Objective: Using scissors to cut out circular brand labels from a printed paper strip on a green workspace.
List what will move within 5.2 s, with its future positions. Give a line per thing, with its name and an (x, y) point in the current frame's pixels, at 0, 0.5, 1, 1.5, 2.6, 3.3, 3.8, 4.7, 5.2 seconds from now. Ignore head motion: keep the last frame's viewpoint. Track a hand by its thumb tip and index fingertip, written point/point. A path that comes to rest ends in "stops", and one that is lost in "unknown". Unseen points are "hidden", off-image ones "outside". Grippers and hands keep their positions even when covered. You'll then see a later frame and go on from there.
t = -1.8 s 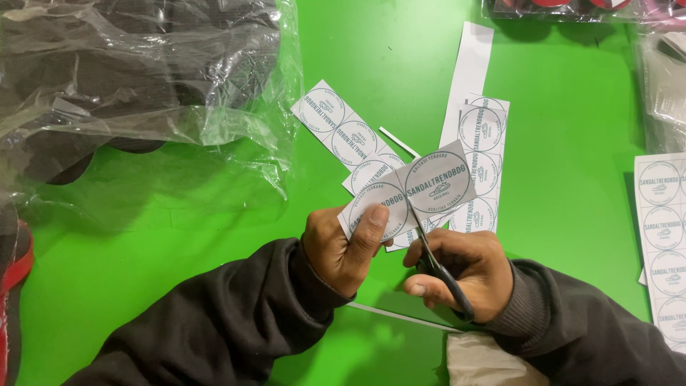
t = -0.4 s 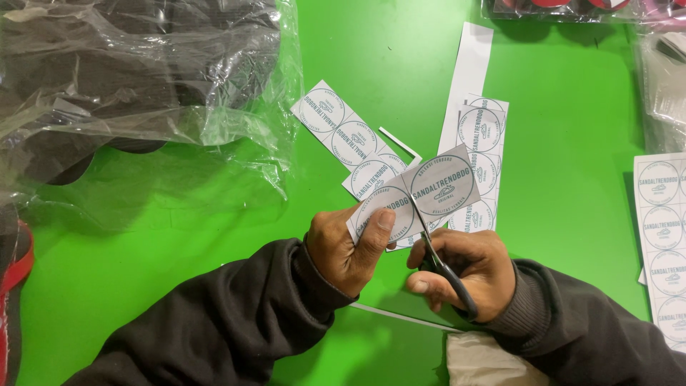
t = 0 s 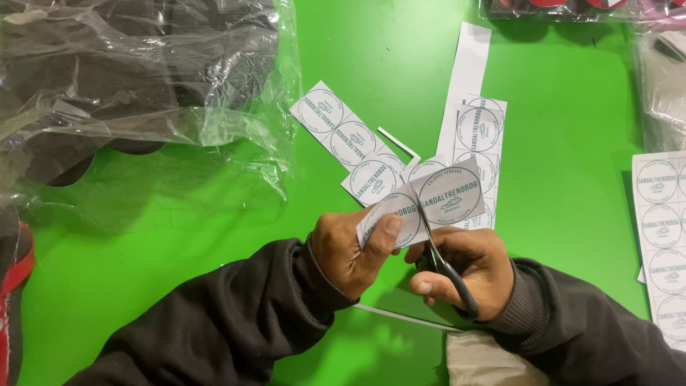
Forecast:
black-handled scissors: (435, 255) (435, 255) (434, 254) (437, 256) (439, 255) (439, 254) (438, 251) (476, 229) (469, 226)
square paper label with round logo: (391, 219) (392, 219) (391, 217) (391, 224) (392, 224) (395, 224) (395, 221) (356, 187) (356, 187)
square paper label with round logo: (449, 195) (446, 194) (447, 193) (446, 197) (449, 197) (441, 195) (432, 211) (416, 240) (409, 253)
left hand: (394, 224)/(392, 246) (393, 223)/(394, 247) (392, 222)/(388, 248) (386, 215)/(372, 242) (389, 217)/(374, 241) (390, 217)/(375, 240) (391, 214)/(377, 238) (411, 245)/(394, 269) (419, 260)/(395, 273)
right hand: (413, 283)/(411, 263) (412, 278)/(413, 264) (411, 277)/(416, 265) (412, 281)/(414, 264) (414, 277)/(416, 265) (415, 276)/(418, 265) (413, 273)/(421, 265) (442, 242)/(443, 235) (440, 240)/(440, 238)

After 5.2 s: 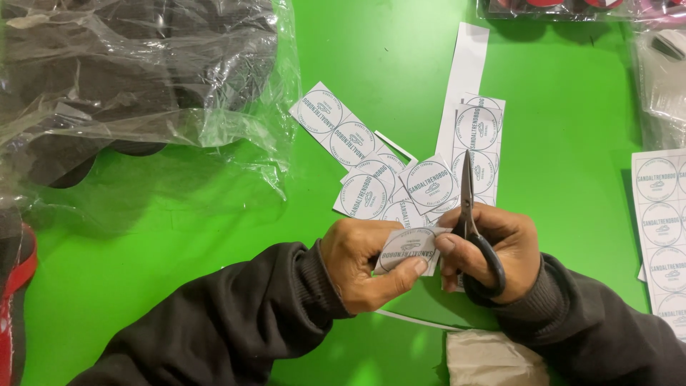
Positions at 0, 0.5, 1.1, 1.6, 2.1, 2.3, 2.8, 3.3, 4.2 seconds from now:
black-handled scissors: (468, 225) (429, 254) stops
square paper label with round logo: (408, 252) (363, 204) (370, 213) (371, 214) (371, 213) (371, 213) (371, 212) (368, 211) (376, 216)
left hand: (419, 260)/(394, 272) (384, 211)/(389, 223) (389, 221)/(378, 239) (389, 221)/(378, 240) (391, 221)/(379, 239) (391, 221)/(380, 239) (391, 220)/(380, 237) (389, 219)/(381, 233) (382, 212)/(369, 238)
right hand: (439, 239)/(439, 238) (409, 290)/(408, 259) (407, 295)/(407, 263) (408, 296)/(408, 264) (408, 292)/(410, 266) (408, 291)/(410, 268) (407, 289)/(414, 271) stops

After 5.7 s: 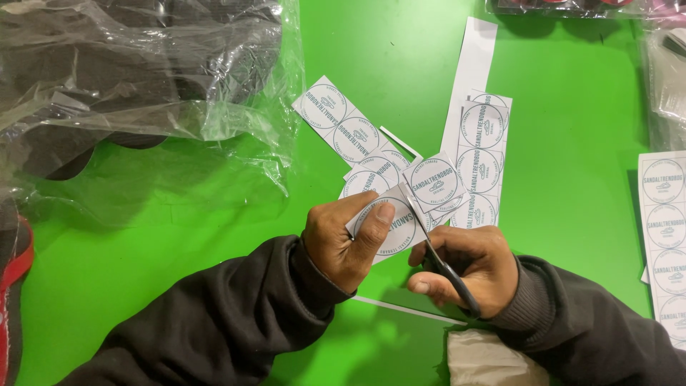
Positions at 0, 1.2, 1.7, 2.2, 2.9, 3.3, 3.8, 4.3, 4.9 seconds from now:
black-handled scissors: (433, 255) (436, 256) (436, 254) (438, 255) (439, 255) (440, 252) (477, 232) (540, 149) (508, 127)
square paper label with round logo: (386, 223) (393, 228) (393, 228) (394, 229) (396, 229) (397, 229) (405, 236) (412, 220) (411, 223)
left hand: (386, 208)/(365, 240) (393, 215)/(373, 243) (393, 215)/(372, 242) (394, 216)/(371, 242) (397, 216)/(373, 243) (398, 214)/(381, 238) (416, 219)/(390, 226) (403, 218)/(392, 194) (406, 222)/(397, 198)
right hand: (411, 284)/(419, 270) (415, 285)/(420, 269) (412, 280)/(422, 271) (412, 281)/(424, 272) (413, 279)/(434, 276) (414, 274)/(425, 263) (442, 250)/(445, 233) (494, 161)/(517, 131) (488, 145)/(511, 98)

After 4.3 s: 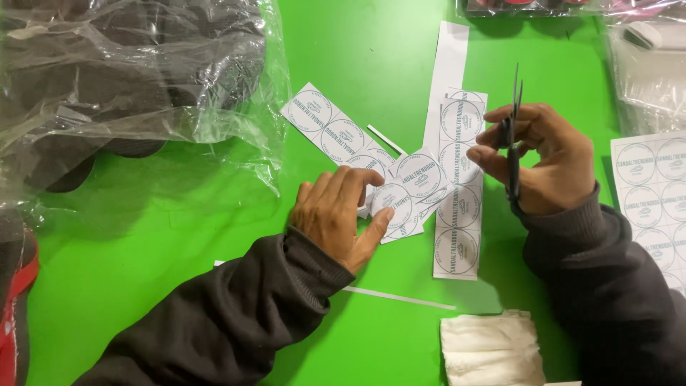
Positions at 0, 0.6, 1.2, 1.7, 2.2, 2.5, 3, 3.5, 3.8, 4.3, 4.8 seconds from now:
black-handled scissors: (512, 137) (486, 121) (539, 112) (590, 137) (665, 175) (614, 197) (564, 228) (502, 191) (455, 212) (410, 252) (410, 252)
paper strip of four round labels: (460, 184) (460, 185) (461, 167) (494, 191) (538, 223) (450, 192) (399, 237) (329, 220) (304, 203) (323, 212) (331, 225)
left hand: (389, 210)/(377, 188) (392, 214)/(382, 192) (392, 214)/(383, 194) (401, 217)/(387, 197) (433, 289)/(434, 206) (433, 272)/(405, 196) (446, 304)/(455, 196) (391, 223)/(401, 184) (357, 187)/(358, 192) (374, 201)/(381, 184) (386, 220)/(397, 203)
right hand: (471, 152)/(490, 122) (468, 139)/(486, 94) (519, 110)/(523, 90) unknown

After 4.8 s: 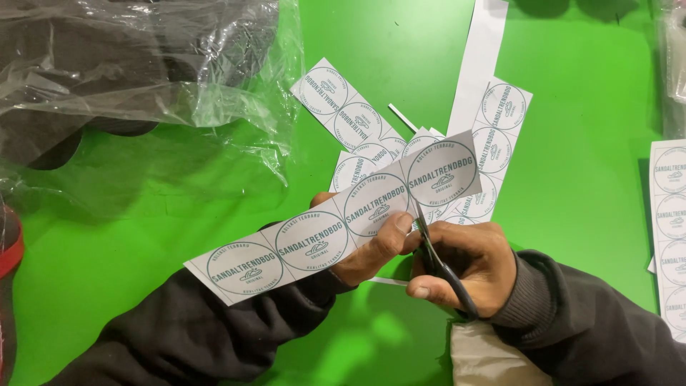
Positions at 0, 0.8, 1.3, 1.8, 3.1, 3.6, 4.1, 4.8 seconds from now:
black-handled scissors: (431, 255) (430, 255) (432, 254) (433, 253) (436, 251) (439, 247) (442, 246) (444, 244)
paper strip of four round labels: (344, 221) (347, 221) (347, 222) (347, 221) (350, 222) (352, 211) (361, 222) (363, 220)
left hand: (406, 219)/(420, 200) (406, 215)/(414, 210) (406, 217)/(411, 217) (407, 218)/(421, 191) (413, 212)/(439, 170) (394, 209)/(390, 233) (402, 214)/(397, 241) (403, 212)/(397, 243)
right hand: (411, 289)/(405, 253) (410, 292)/(407, 255) (413, 292)/(408, 258) (414, 289)/(407, 253) (410, 277)/(414, 259) (412, 275)/(416, 257) (418, 274)/(418, 250) (419, 268)/(419, 252)

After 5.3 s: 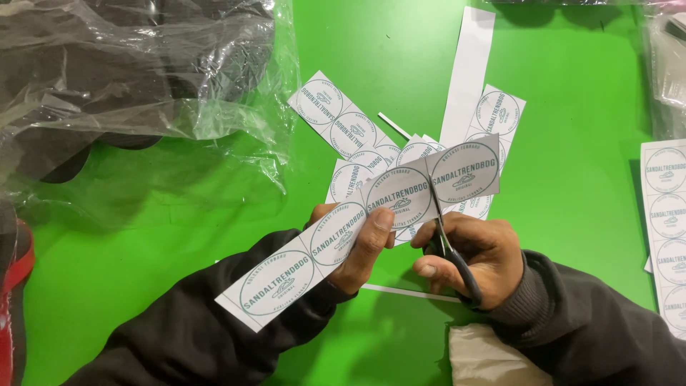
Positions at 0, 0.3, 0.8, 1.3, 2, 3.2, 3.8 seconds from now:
paper strip of four round labels: (367, 218) (373, 221) (374, 222) (375, 222) (380, 225) (382, 224) (382, 219)
left hand: (388, 217)/(390, 225) (396, 219)/(390, 241) (393, 219)/(390, 246) (395, 219)/(397, 240) (395, 224)/(398, 234) (401, 224)/(378, 246) (401, 219)/(377, 248)

